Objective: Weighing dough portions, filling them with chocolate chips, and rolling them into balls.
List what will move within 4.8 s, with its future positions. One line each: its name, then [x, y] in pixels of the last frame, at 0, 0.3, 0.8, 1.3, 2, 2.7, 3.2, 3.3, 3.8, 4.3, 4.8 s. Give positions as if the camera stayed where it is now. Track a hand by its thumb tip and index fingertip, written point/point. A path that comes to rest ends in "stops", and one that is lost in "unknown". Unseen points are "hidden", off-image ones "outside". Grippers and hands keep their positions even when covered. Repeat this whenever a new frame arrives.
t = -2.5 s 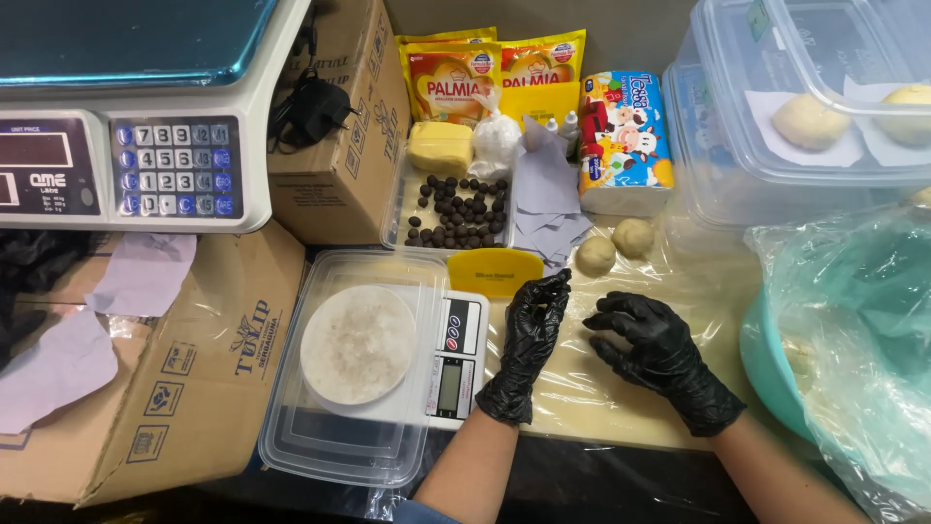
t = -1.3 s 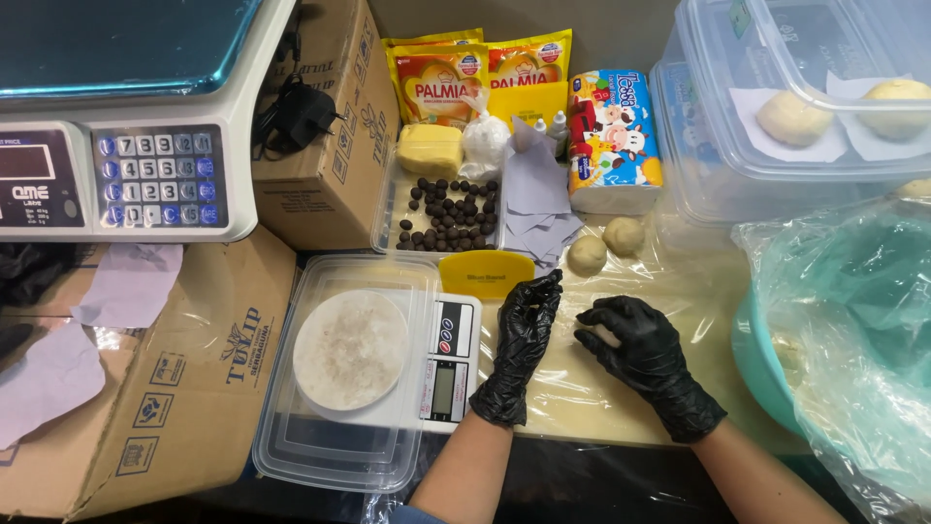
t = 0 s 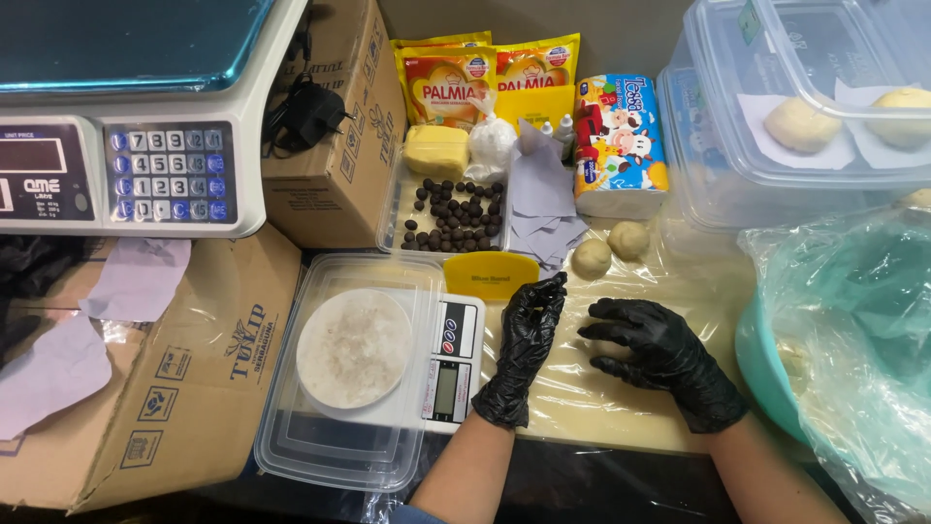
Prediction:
right hand: [586, 359]/[585, 336] [581, 360]/[580, 340] [584, 336]/[590, 331] [584, 335]/[590, 329] [584, 350]/[588, 344] [581, 340]/[586, 326] [585, 339]/[590, 324] [580, 341]/[583, 318] [579, 352]/[583, 342] [574, 366]/[573, 345] [580, 357]/[582, 341]

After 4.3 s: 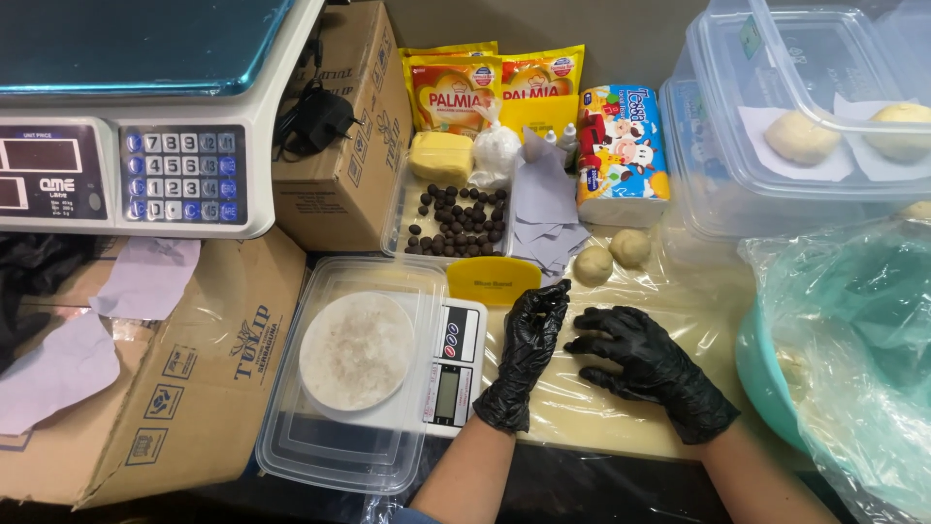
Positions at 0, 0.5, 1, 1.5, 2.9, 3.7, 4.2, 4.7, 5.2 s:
right hand: [573, 371]/[572, 351] [579, 362]/[582, 346] [576, 355]/[577, 337] [585, 348]/[588, 328] [578, 380]/[575, 342] [579, 348]/[577, 334] [583, 351]/[584, 343] [580, 349]/[582, 335] [577, 355]/[573, 341]

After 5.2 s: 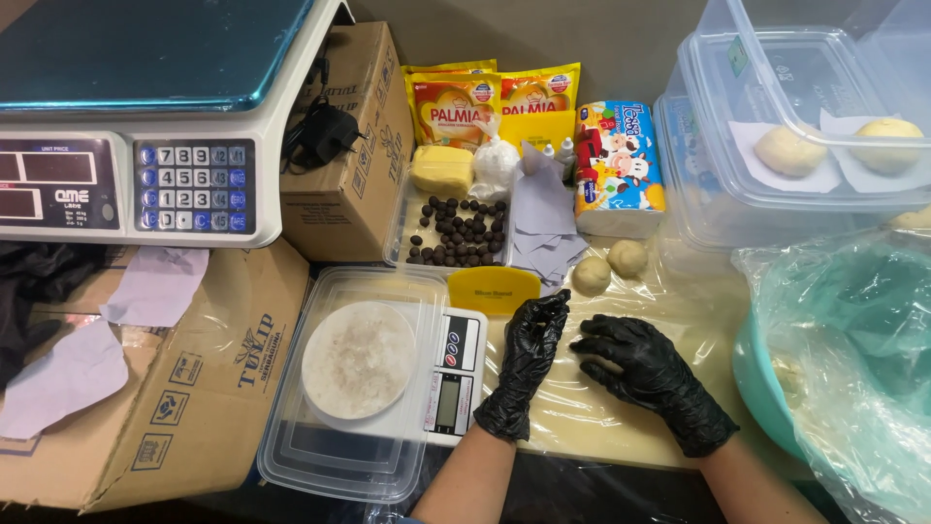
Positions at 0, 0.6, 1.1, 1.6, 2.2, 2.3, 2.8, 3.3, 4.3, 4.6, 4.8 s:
right hand: [578, 362]/[574, 349] [584, 355]/[584, 344] [581, 351]/[584, 339] [581, 360]/[584, 328] [576, 368]/[584, 358] [569, 375]/[574, 355] [573, 381]/[574, 355] [576, 372]/[577, 354] [575, 367]/[573, 346] [573, 366]/[572, 347] [580, 361]/[585, 351]

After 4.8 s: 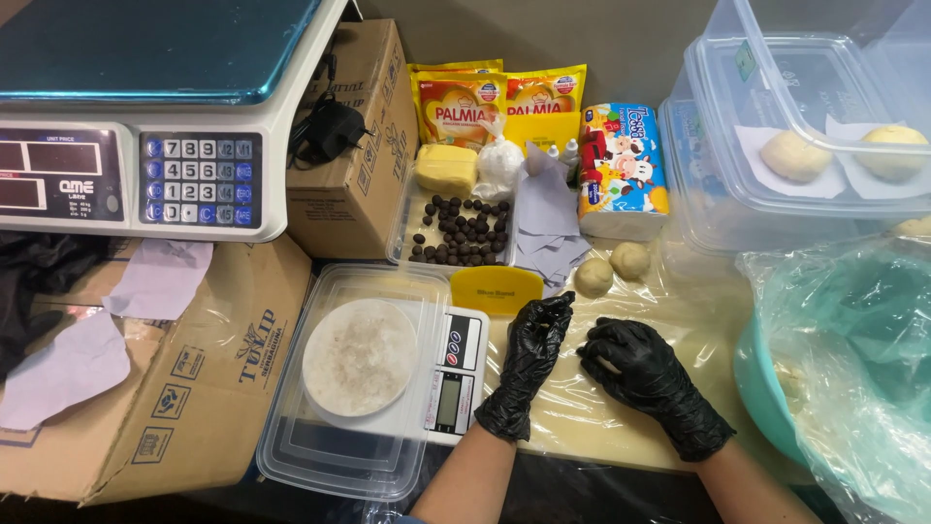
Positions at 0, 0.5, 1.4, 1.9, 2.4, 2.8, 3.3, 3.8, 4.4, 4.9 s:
right hand: [581, 362]/[586, 352] [580, 358]/[581, 340] [584, 358]/[593, 332] [585, 359]/[588, 342] [575, 376]/[578, 361] [579, 364]/[580, 353] [578, 365]/[578, 346] [578, 360]/[581, 349] [581, 365]/[580, 336] [591, 351]/[593, 329]

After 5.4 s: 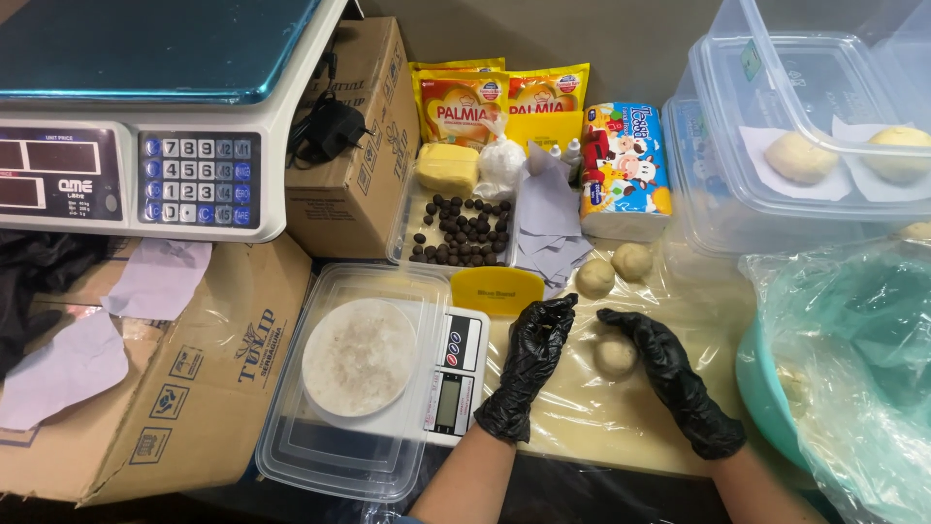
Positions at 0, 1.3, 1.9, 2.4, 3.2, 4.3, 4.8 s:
left hand: [577, 314]/[573, 302] [576, 268]/[575, 241] [564, 172]/[576, 165] [578, 177]/[578, 170] [551, 310]/[540, 277] [555, 332]/[556, 313] [551, 329]/[548, 308]
right hand: [636, 318]/[602, 316] [608, 354]/[598, 329] [605, 365]/[597, 348] [609, 361]/[601, 349] [596, 367]/[591, 331] [592, 369]/[597, 324] [598, 386]/[598, 337]

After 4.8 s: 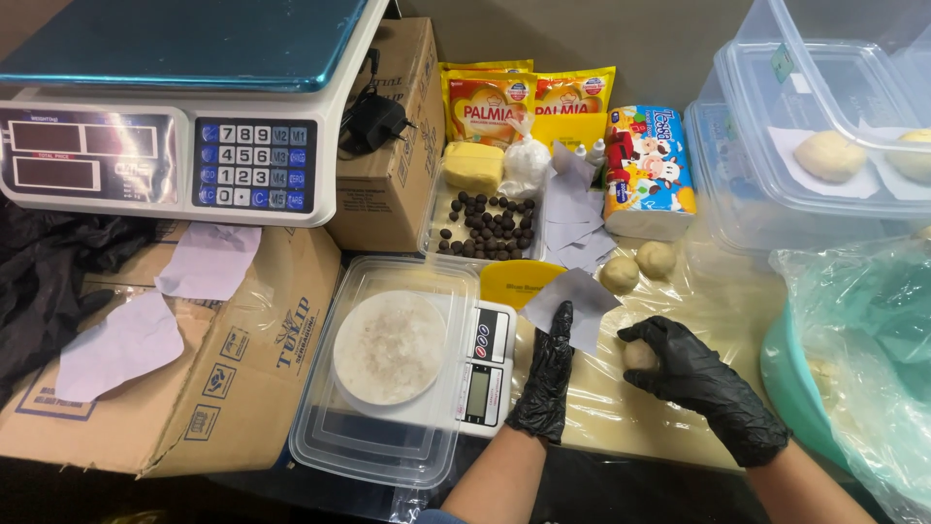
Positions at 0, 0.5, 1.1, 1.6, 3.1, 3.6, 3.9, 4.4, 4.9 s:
pale dough ball: [642, 355] [650, 375] [610, 337] [608, 327] [593, 311] stops
square of white paper: [570, 306] [581, 314] [595, 318] [594, 312] [583, 308] stops
left hand: [571, 329]/[569, 308] [579, 311]/[583, 295] [587, 313]/[580, 306] [574, 313]/[577, 317] [596, 326]/[575, 307] [593, 327]/[579, 306] [564, 309]/[597, 290] [605, 333]/[579, 305] [600, 330]/[577, 301]
right hand: [624, 384]/[623, 336] [642, 394]/[632, 355] [591, 358]/[592, 315] [590, 344]/[589, 305] [592, 340]/[606, 281] [597, 325]/[599, 280] [603, 324]/[601, 281] [601, 333]/[603, 283] [599, 335]/[609, 277]

